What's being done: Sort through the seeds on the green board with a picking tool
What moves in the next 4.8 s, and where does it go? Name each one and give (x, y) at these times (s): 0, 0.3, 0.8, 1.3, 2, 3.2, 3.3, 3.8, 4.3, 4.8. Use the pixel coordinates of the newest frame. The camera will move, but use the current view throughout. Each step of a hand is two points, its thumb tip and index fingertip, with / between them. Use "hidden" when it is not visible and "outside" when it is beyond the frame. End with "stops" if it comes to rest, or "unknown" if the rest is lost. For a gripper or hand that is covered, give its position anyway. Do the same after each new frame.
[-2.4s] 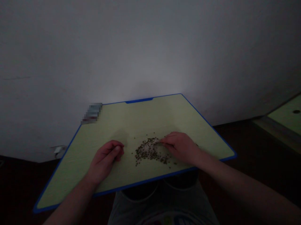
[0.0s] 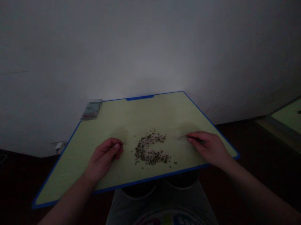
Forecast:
thin metal tweezers: (188, 136) (185, 143) (177, 138) (176, 133) (182, 144) (182, 134) (182, 134) (182, 142) (180, 141) (179, 140)
right hand: (190, 139)/(185, 138) (187, 145)/(181, 144) (179, 141)/(173, 139) (177, 134)/(172, 132) (184, 146)/(178, 144) (184, 137)/(179, 135) (183, 136)/(177, 134) (184, 143)/(178, 143) (183, 143)/(176, 143) (181, 141)/(174, 140)

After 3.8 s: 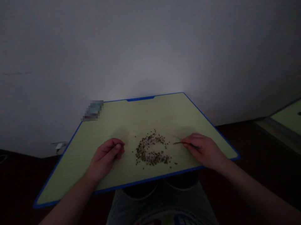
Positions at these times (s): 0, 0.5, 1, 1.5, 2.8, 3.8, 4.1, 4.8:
thin metal tweezers: (183, 142) (181, 142) (180, 140) (179, 142) (181, 136) (182, 151) (183, 153) (178, 149)
right hand: (185, 144)/(179, 143) (184, 144)/(178, 143) (182, 142)/(176, 141) (182, 144)/(177, 144) (182, 138)/(177, 137) (187, 152)/(180, 152) (188, 154)/(181, 154) (182, 151)/(176, 150)

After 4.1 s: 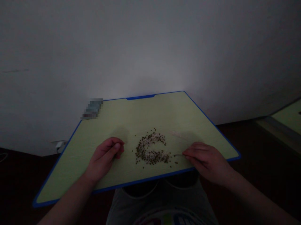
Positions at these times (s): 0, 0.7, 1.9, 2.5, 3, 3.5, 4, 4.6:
thin metal tweezers: (183, 155) (178, 151) (176, 144) (175, 143) (176, 140) (177, 145) (181, 155) (182, 158)
right hand: (189, 156)/(181, 156) (183, 153)/(176, 152) (179, 145)/(173, 144) (178, 145)/(173, 143) (179, 143)/(173, 141) (179, 146)/(174, 146) (187, 156)/(180, 157) (187, 158)/(180, 160)

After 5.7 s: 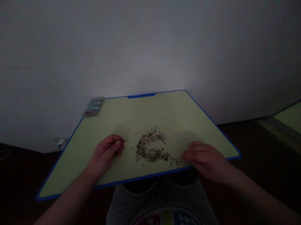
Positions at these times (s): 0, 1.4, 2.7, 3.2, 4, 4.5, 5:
thin metal tweezers: (184, 158) (181, 145) (187, 135) (184, 142) (182, 139) stops
right hand: (189, 159)/(181, 161) (185, 146)/(179, 145) (189, 137)/(184, 137) (187, 144)/(182, 143) (185, 140)/(180, 138) stops

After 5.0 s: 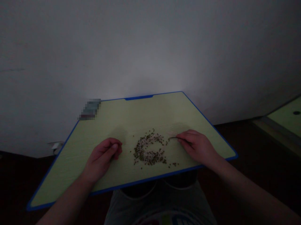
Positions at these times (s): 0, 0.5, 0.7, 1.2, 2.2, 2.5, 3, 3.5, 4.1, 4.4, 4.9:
thin metal tweezers: (177, 137) (177, 137) (177, 139) (178, 140) (176, 140) (176, 138) (174, 144) (166, 148) (180, 153) (178, 157) (179, 160)
right hand: (180, 139)/(175, 138) (180, 139)/(174, 138) (180, 140)/(175, 140) (182, 142)/(176, 142) (180, 142)/(174, 140) (179, 140)/(173, 138) (177, 144)/(171, 143) (169, 149)/(163, 148) (186, 155)/(178, 154) (183, 158)/(175, 158) (185, 161)/(177, 163)

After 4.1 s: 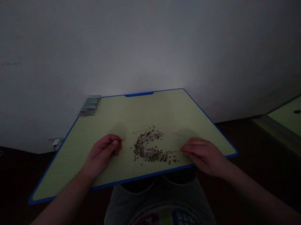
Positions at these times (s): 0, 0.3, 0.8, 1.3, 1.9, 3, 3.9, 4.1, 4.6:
thin metal tweezers: (181, 151) (178, 155) (180, 158) (169, 161) (172, 141) (190, 133) (183, 137) stops
right hand: (187, 152)/(179, 152) (183, 156)/(175, 156) (186, 159)/(178, 160) (174, 161)/(166, 163) (175, 143)/(169, 141) (193, 136)/(189, 134) (186, 140)/(181, 139) stops

